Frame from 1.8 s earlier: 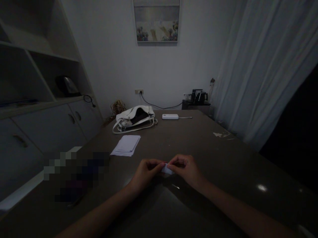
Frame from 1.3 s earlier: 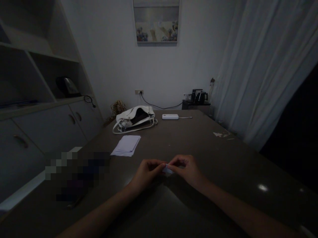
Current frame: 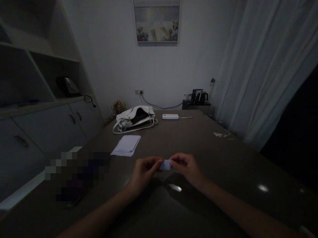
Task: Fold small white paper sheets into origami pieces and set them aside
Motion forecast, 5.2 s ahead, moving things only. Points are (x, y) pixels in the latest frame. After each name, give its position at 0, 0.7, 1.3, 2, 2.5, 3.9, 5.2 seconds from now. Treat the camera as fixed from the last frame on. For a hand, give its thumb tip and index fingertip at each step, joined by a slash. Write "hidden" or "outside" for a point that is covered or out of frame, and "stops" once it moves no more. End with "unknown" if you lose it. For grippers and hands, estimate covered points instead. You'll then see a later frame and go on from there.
left hand: (163, 161)/(166, 162) (162, 162)/(166, 162) (162, 160)/(164, 161) (162, 162)/(163, 162) (168, 169)/(164, 170) (165, 164)/(164, 162) (162, 161)/(161, 163)
right hand: (170, 162)/(169, 163) (171, 163)/(170, 164) (170, 162)/(169, 163) (169, 164)/(167, 160) (168, 165)/(166, 164) (166, 171)/(163, 170) (164, 168)/(164, 167)

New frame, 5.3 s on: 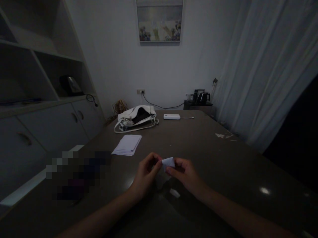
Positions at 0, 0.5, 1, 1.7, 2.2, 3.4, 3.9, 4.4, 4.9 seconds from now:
small folded white paper: (168, 163) (170, 165) (165, 172) (164, 169) (164, 167) (165, 179) (166, 168) stops
left hand: (163, 161)/(162, 163) (166, 163)/(164, 168) (169, 170)/(165, 177) (165, 164)/(162, 173) (163, 159)/(160, 173) (168, 167)/(165, 178) (165, 161)/(164, 177) (165, 163)/(164, 177) (163, 161)/(161, 179)
right hand: (166, 169)/(165, 167) (166, 169)/(166, 169) (164, 179)/(166, 179) (163, 175)/(162, 179) (164, 169)/(169, 177) (165, 174)/(173, 183) (168, 167)/(173, 177) (170, 163)/(173, 173) (169, 166)/(172, 176)

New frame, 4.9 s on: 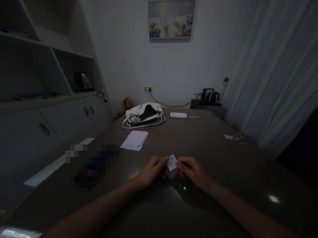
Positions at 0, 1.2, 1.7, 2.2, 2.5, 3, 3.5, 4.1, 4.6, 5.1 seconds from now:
small folded white paper: (172, 163) (171, 163) (176, 168) (177, 146) (174, 142) (174, 142) (174, 143) (175, 141) (184, 121) (183, 136)
left hand: (170, 157)/(167, 174) (169, 157)/(167, 174) (176, 161)/(173, 172) (180, 145)/(177, 148) (176, 140)/(172, 144) (175, 140)/(172, 144) (174, 141)/(174, 141) (172, 138)/(170, 137) (267, 219)/(259, 203) (231, 204)/(246, 205)
right hand: (175, 162)/(178, 172) (175, 162)/(178, 172) (175, 161)/(177, 164) (175, 141)/(178, 144) (174, 141)/(177, 143) (174, 139)/(176, 143) (174, 140)/(175, 142) (176, 138)/(176, 140) (186, 119)/(186, 120) (184, 132)/(185, 136)

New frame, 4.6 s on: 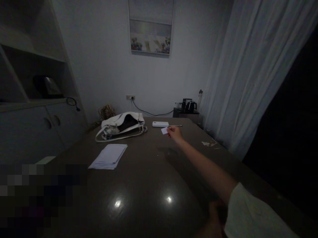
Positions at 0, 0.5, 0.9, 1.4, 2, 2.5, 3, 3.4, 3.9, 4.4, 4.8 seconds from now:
small folded white paper: (164, 131) (164, 147) (166, 150) (165, 152) (165, 150) stops
left hand: (241, 233)/(234, 213) (209, 223)/(222, 221) (166, 155)/(167, 144) (165, 156)/(167, 149) (165, 154)/(166, 153) (165, 154)/(165, 154) (164, 151)/(163, 150) (164, 150)/(164, 147) (163, 150)/(163, 149) (163, 149)/(161, 150) (164, 149)/(160, 149)
right hand: (167, 129)/(167, 131) (164, 144)/(166, 147) (166, 147)/(166, 151) stops

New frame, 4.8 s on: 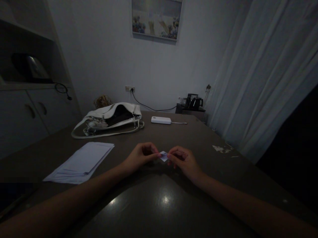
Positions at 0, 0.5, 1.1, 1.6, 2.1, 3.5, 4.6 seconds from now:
small folded white paper: (163, 156) (163, 157) (163, 161) (163, 163) (162, 160) (163, 164) (167, 157)
left hand: (163, 156)/(158, 155) (162, 157)/(159, 156) (162, 159)/(164, 156) (163, 160)/(163, 158) (162, 157)/(162, 155) (163, 160)/(163, 157) (163, 156)/(161, 163)
right hand: (167, 155)/(169, 156) (167, 156)/(169, 158) (166, 159)/(167, 156) (166, 159)/(167, 158) (166, 157)/(166, 159) (162, 164)/(166, 171) (167, 156)/(167, 164)

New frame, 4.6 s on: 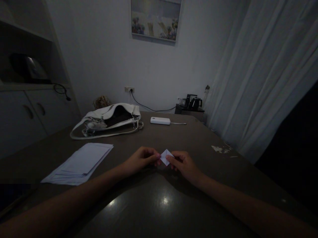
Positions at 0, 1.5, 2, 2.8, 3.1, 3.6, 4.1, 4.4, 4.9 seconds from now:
small folded white paper: (166, 157) (162, 163) (161, 162) (163, 160) stops
left hand: (162, 156)/(160, 163) (164, 161)/(158, 170) (162, 160)/(155, 169) (163, 159)/(163, 160) (161, 158)/(160, 158) (164, 163)/(167, 152) (164, 163)/(167, 157) (163, 162)/(167, 156) (164, 162)/(166, 164)
right hand: (166, 156)/(166, 165) (164, 160)/(165, 172) (165, 159)/(165, 170) (164, 159)/(167, 167) (164, 158)/(166, 154) (164, 162)/(163, 157) (164, 161)/(164, 153) (164, 161)/(164, 155) (165, 159)/(163, 158)

